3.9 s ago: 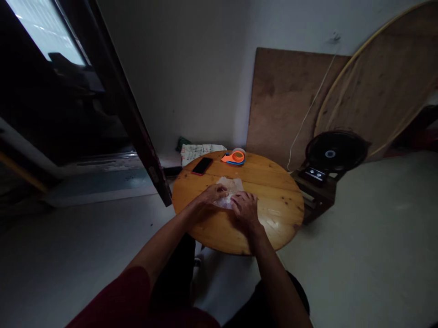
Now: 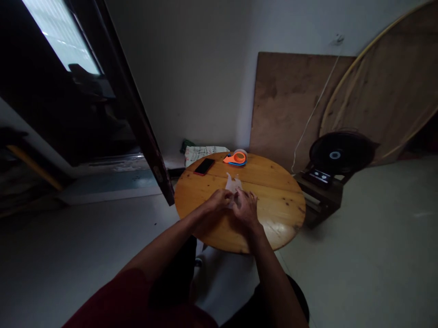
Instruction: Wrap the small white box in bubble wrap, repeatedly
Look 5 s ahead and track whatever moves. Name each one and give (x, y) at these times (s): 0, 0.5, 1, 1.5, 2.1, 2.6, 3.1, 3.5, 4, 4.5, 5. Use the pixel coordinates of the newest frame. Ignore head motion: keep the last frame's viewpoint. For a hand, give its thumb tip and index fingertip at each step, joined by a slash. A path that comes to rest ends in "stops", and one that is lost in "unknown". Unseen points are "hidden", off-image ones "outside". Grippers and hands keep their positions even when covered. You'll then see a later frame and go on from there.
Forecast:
left hand: (229, 201)/(232, 203) (233, 203)/(234, 203) (233, 204)/(235, 203) (233, 204)/(235, 203) (235, 205)/(237, 200) (233, 202)/(237, 201) (231, 200)/(233, 189) (228, 200)/(232, 194) stops
right hand: (235, 203)/(235, 190) (242, 199)/(243, 188) (247, 199)/(250, 195) (244, 197)/(246, 193) (240, 192)/(242, 189) (238, 193)/(237, 193) (234, 204)/(235, 192) (239, 200)/(234, 189) (236, 200)/(234, 183) (235, 200)/(231, 188) (237, 187)/(239, 186)

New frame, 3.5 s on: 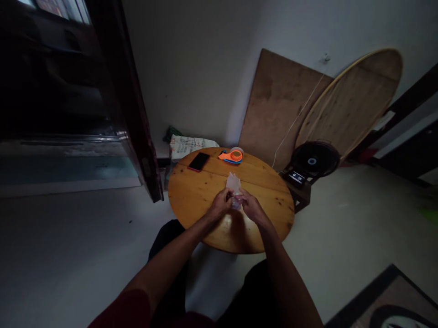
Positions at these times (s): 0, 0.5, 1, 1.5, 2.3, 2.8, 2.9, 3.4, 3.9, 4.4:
right hand: (242, 201)/(236, 188) (240, 201)/(237, 184) (239, 200)/(233, 188) (241, 187)/(240, 186) (235, 187)/(235, 191) (241, 185)/(242, 190) (243, 186)/(244, 190) (235, 187)/(236, 189) (236, 184)/(239, 185) (237, 183)/(237, 183)

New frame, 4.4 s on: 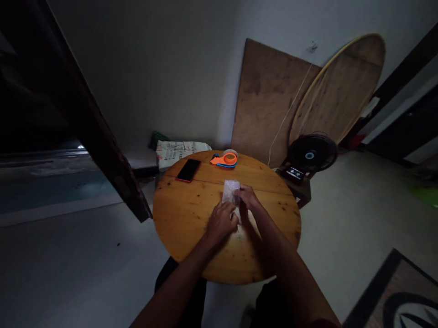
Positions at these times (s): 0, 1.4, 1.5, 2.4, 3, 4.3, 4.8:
translucent bubble wrap sheet: (231, 195) (236, 216) (237, 216) (231, 220) (234, 216) stops
left hand: (232, 214)/(236, 212) (230, 214)/(233, 209) (231, 214)/(233, 211) (227, 222)/(234, 214) unknown
right hand: (233, 193)/(233, 191) (241, 220)/(235, 214) (241, 221)/(234, 215) (237, 226)/(229, 218) (234, 223)/(232, 209) (235, 212)/(231, 207) (234, 203)/(232, 210)

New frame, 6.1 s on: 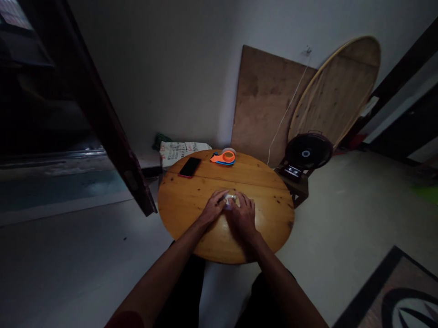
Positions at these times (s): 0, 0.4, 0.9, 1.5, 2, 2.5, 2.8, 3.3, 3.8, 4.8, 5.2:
left hand: (226, 201)/(229, 192) (225, 201)/(231, 197) (225, 200)/(231, 197) (225, 201)/(230, 197) (215, 195)/(220, 192) (213, 194)/(215, 192) (213, 195)/(215, 193) (212, 195)/(215, 193) (212, 195)/(215, 193) (216, 196)/(219, 193) (227, 202)/(228, 198)
right hand: (233, 206)/(229, 201) (233, 204)/(230, 202) (232, 206)/(230, 200) (234, 208)/(230, 199) (238, 205)/(236, 198) (234, 207)/(232, 197) (252, 203)/(247, 199) (249, 201)/(245, 202) (248, 201)/(243, 207) (247, 202)/(243, 202) unknown

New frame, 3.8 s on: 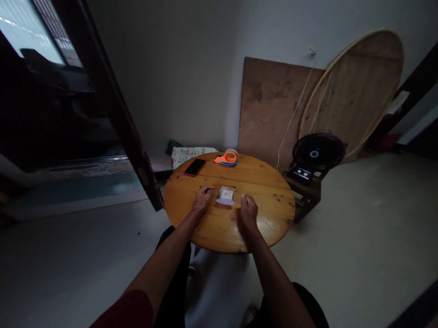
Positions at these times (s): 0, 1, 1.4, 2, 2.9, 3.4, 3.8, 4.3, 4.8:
left hand: (211, 190)/(215, 189) (215, 191)/(218, 189) (224, 197)/(226, 193) (224, 196)/(227, 194) (224, 197)/(227, 192) (224, 197)/(227, 193) (221, 195)/(224, 189) (219, 193)/(221, 192) (221, 195)/(222, 193)

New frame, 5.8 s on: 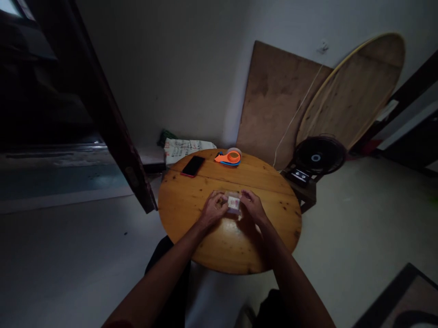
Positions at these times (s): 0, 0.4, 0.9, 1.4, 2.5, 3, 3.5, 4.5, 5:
translucent bubble wrap sheet: (233, 204) (233, 203) (236, 195) (237, 200) (239, 204) (236, 203) stops
left hand: (225, 204)/(227, 202) (227, 206)/(229, 197) (230, 209)/(229, 198) (230, 203)/(232, 198) (232, 205)/(231, 196) (219, 196)/(219, 200) (216, 196)/(216, 195) (225, 184)/(226, 181) (226, 233)/(229, 237)
right hand: (240, 196)/(240, 193) (236, 194)/(235, 197) (241, 183)/(241, 188) (254, 179)/(251, 180) (253, 193)/(251, 194) (255, 195)/(252, 195) stops

